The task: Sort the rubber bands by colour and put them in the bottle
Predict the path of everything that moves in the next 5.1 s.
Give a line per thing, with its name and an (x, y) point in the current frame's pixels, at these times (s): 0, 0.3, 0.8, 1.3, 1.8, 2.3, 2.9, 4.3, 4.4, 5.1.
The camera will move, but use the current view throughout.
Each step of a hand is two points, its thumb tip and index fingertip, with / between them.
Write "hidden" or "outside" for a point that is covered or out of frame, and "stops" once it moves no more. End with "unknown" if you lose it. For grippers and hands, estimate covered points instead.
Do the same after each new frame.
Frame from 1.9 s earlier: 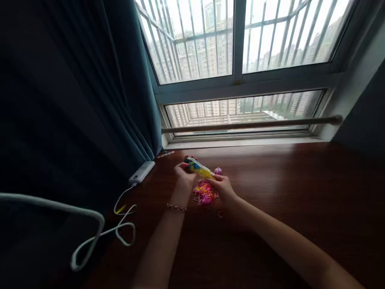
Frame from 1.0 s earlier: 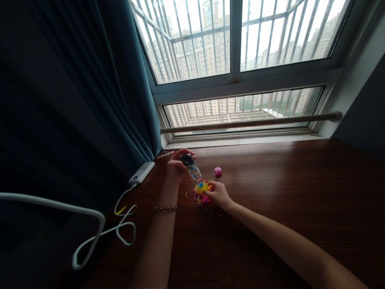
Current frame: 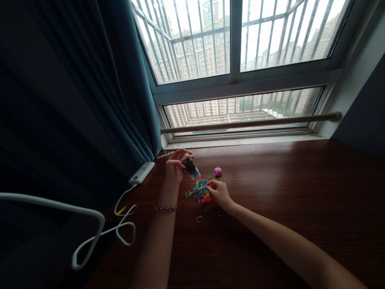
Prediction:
clear plastic bottle: (191, 166) (192, 167) (198, 168) (203, 167) (197, 166) (195, 167) stops
left hand: (183, 165)/(186, 152) (182, 163)/(183, 152) (183, 164)/(183, 158) (194, 167)/(193, 157) (185, 164)/(184, 154) (184, 163)/(184, 153) (186, 165)/(188, 151) (184, 163)/(184, 155) (186, 162)/(185, 154) (188, 162)/(188, 150)
right hand: (206, 186)/(206, 189) (206, 184)/(205, 181) (211, 180)/(212, 170) (206, 185)/(207, 170) (207, 181)/(203, 173) (207, 182)/(207, 182) (203, 189)/(205, 183) (206, 182)/(203, 179) (206, 182)/(204, 179) (205, 186)/(204, 187)

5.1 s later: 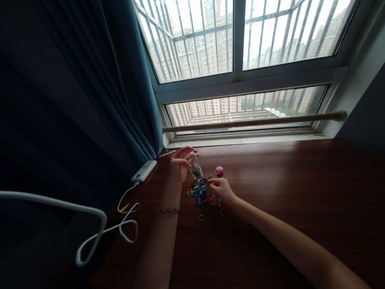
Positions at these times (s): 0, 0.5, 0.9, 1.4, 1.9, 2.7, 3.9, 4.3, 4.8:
clear plastic bottle: (195, 165) (193, 165) (188, 161) (166, 150) (166, 149) (190, 171) (195, 175) (198, 175) (200, 176)
left hand: (189, 161)/(190, 149) (187, 161)/(188, 148) (178, 156)/(176, 149) (160, 155)/(171, 156) (160, 154)/(168, 154) (183, 177)/(181, 175) (191, 181)/(185, 174) (193, 181)/(187, 175) (197, 183)/(189, 176)
right hand: (206, 185)/(205, 186) (205, 191)/(208, 186) (207, 188)/(207, 187) (200, 179)/(198, 176) (191, 190)/(190, 188) (219, 172)/(216, 168) (214, 170)/(214, 158) (214, 172)/(214, 160) (214, 172)/(211, 169)

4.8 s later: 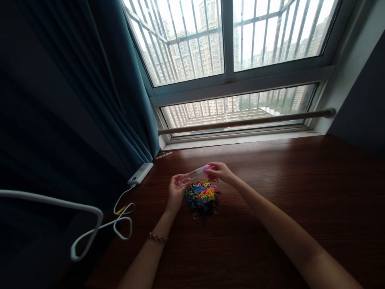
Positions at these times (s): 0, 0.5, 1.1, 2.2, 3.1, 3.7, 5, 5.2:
clear plastic bottle: (192, 176) (200, 166) stops
pink bottle cap: (206, 169) (199, 155) stops
pile of multicoloured rubber bands: (202, 197) (202, 197) (202, 197) (202, 197) (202, 197) (210, 192) (237, 186) (240, 186)
left hand: (190, 183)/(183, 176) (201, 174)/(196, 166) (204, 169)/(199, 162) (260, 266)/(273, 243) (242, 262)/(249, 228) (218, 206)/(207, 182) (209, 190)/(205, 178) (227, 188)/(227, 176)
right hand: (206, 172)/(204, 169) (209, 163)/(208, 157) (249, 184)/(248, 185) outside/(237, 263) outside/(235, 255) (257, 288)/(233, 251) (259, 249)/(244, 232) (265, 253)/(249, 237)

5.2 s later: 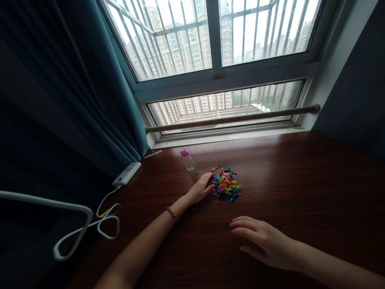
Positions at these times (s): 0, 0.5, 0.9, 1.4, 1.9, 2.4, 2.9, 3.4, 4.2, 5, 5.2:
clear plastic bottle: (189, 162) (189, 162) (189, 162) (189, 162) (187, 161) (192, 160) (219, 169) (220, 171) (243, 154) stops
pink bottle cap: (185, 153) (185, 153) (185, 153) (185, 153) (185, 153) (190, 152) (231, 165) (233, 166) (245, 143) stops
left hand: (214, 186)/(214, 174) (191, 176)/(196, 174) (199, 181)/(197, 175) (220, 173)/(221, 168) (194, 165)/(181, 157) (198, 166)/(193, 160) (216, 177)/(214, 167) (219, 179)/(213, 165) (213, 173)/(209, 165) stops
right hand: (246, 250)/(231, 235) (189, 265)/(179, 233) (210, 202)/(206, 185) (221, 175)/(221, 168) (218, 167)/(214, 167) (225, 195)/(221, 169) (230, 168)/(229, 161) (232, 168)/(232, 165) (241, 144)/(248, 142) (240, 155)/(248, 146) (240, 156)/(248, 146)

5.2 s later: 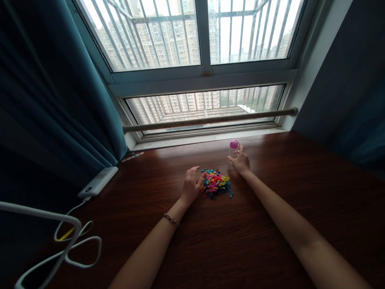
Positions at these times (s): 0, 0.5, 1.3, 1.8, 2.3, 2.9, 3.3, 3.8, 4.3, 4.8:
blue rubber band: hidden hidden hidden hidden hidden hidden hidden (228, 189) (226, 189) (222, 211)
left hand: (203, 176)/(201, 168) (202, 176)/(203, 172) (205, 180)/(207, 178) (199, 174)/(199, 173) (197, 172)/(200, 174) (199, 175)/(199, 173) (200, 176)/(200, 171) (199, 175)/(194, 167) (196, 184)/(196, 184) (197, 184)/(198, 183)
right hand: (229, 157)/(237, 147) (234, 158)/(245, 152) (229, 194)/(222, 186) (230, 190)/(224, 183) (230, 190)/(224, 184) (230, 191)/(224, 184) (230, 191)/(224, 184) (229, 191)/(228, 189) (228, 193)/(225, 193) (224, 203)/(220, 203)

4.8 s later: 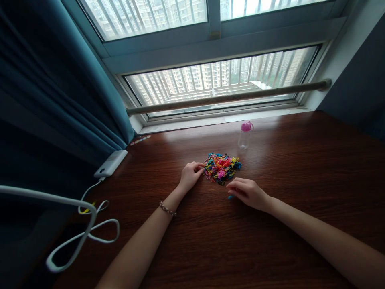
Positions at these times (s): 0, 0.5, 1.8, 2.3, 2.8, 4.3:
blue rubber band: hidden (202, 167) (203, 166) (224, 199) stops
blue rubber band: hidden hidden hidden (243, 164) (246, 165) (224, 208)
left hand: (204, 169)/(205, 167) (202, 166)/(200, 166) (202, 166)/(203, 167) (224, 196)/(224, 198) (209, 171)/(209, 173) (202, 166)/(202, 167)
right hand: (233, 190)/(228, 189) (238, 178)/(234, 178) (243, 170)/(236, 168) (248, 165)/(245, 162) (249, 163)/(248, 161) (245, 172)/(238, 170)

